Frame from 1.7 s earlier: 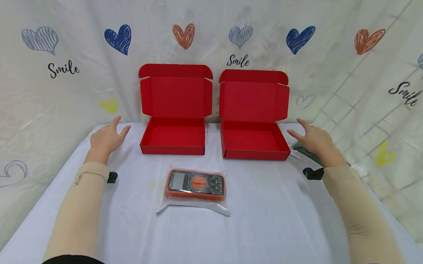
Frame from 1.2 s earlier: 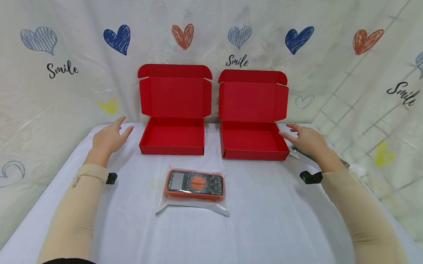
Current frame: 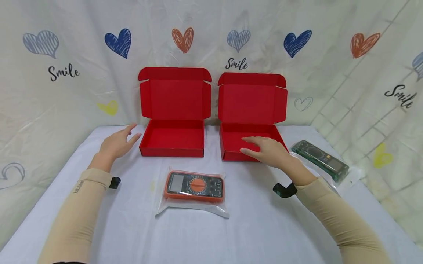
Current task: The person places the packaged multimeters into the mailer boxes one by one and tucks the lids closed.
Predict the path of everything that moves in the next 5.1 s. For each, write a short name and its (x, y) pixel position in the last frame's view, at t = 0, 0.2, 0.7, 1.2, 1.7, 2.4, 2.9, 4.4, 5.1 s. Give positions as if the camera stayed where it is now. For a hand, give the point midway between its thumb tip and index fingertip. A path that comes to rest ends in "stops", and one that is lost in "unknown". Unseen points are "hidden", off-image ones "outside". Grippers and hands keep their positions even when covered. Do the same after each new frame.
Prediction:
orange multimeter in a plastic bag: (194, 188) (194, 188) (194, 188) (194, 188) (194, 188) (195, 187) (194, 186) (195, 167) (192, 156)
left hand: (143, 130) (144, 130) (150, 133) (151, 136) (153, 140) stops
right hand: (249, 147) (241, 150) (217, 163) (200, 174) (185, 190) (184, 193) (185, 192) (188, 171) (184, 160)

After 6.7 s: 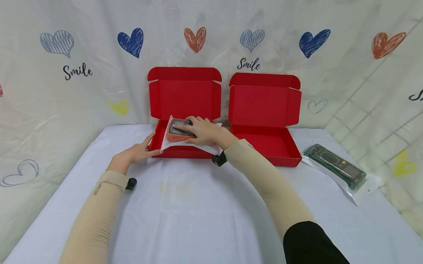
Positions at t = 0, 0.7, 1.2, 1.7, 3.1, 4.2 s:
orange multimeter in a plastic bag: (192, 132) (188, 130) (188, 129) (185, 129) (187, 140) (186, 141)
right hand: (185, 135) (180, 133) (180, 132) (178, 133) (180, 142) (181, 145)

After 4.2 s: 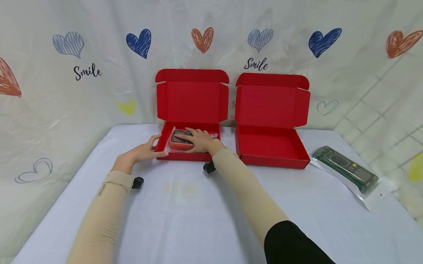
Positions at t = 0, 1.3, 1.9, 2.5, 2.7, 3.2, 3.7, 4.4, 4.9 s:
left hand: (169, 144) (168, 147) (167, 144) (166, 136) (167, 130) (159, 113) (160, 112) (161, 112) (163, 115)
right hand: (187, 145) (187, 146) (194, 143) (214, 126) (220, 122) (233, 115) (233, 116) (230, 116) (229, 118)

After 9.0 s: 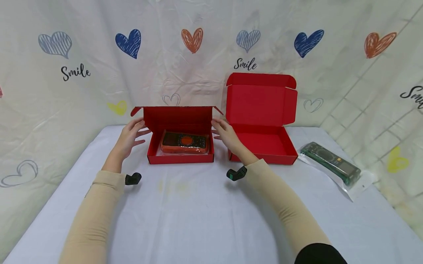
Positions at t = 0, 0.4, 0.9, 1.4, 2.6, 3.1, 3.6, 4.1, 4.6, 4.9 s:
left hand: (148, 119) (149, 121) (149, 127) (149, 133) (150, 141) (150, 128) (154, 134) (155, 138) (156, 141) (157, 144)
right hand: (218, 120) (217, 124) (218, 127) (218, 132) (222, 136) (219, 128) (215, 135) (213, 140) (212, 145) (211, 149)

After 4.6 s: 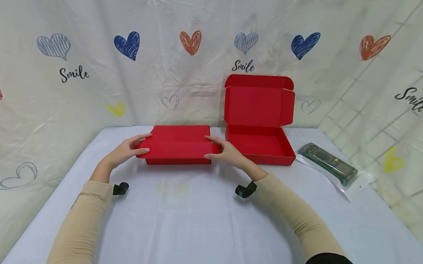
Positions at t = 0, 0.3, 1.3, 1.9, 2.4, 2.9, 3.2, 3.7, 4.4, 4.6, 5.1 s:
left hand: (155, 142) (156, 145) (152, 147) (157, 146) (159, 149) stops
right hand: (211, 146) (210, 150) (205, 152) (205, 154) (205, 157) (206, 158) (212, 161) (215, 163) (212, 164) stops

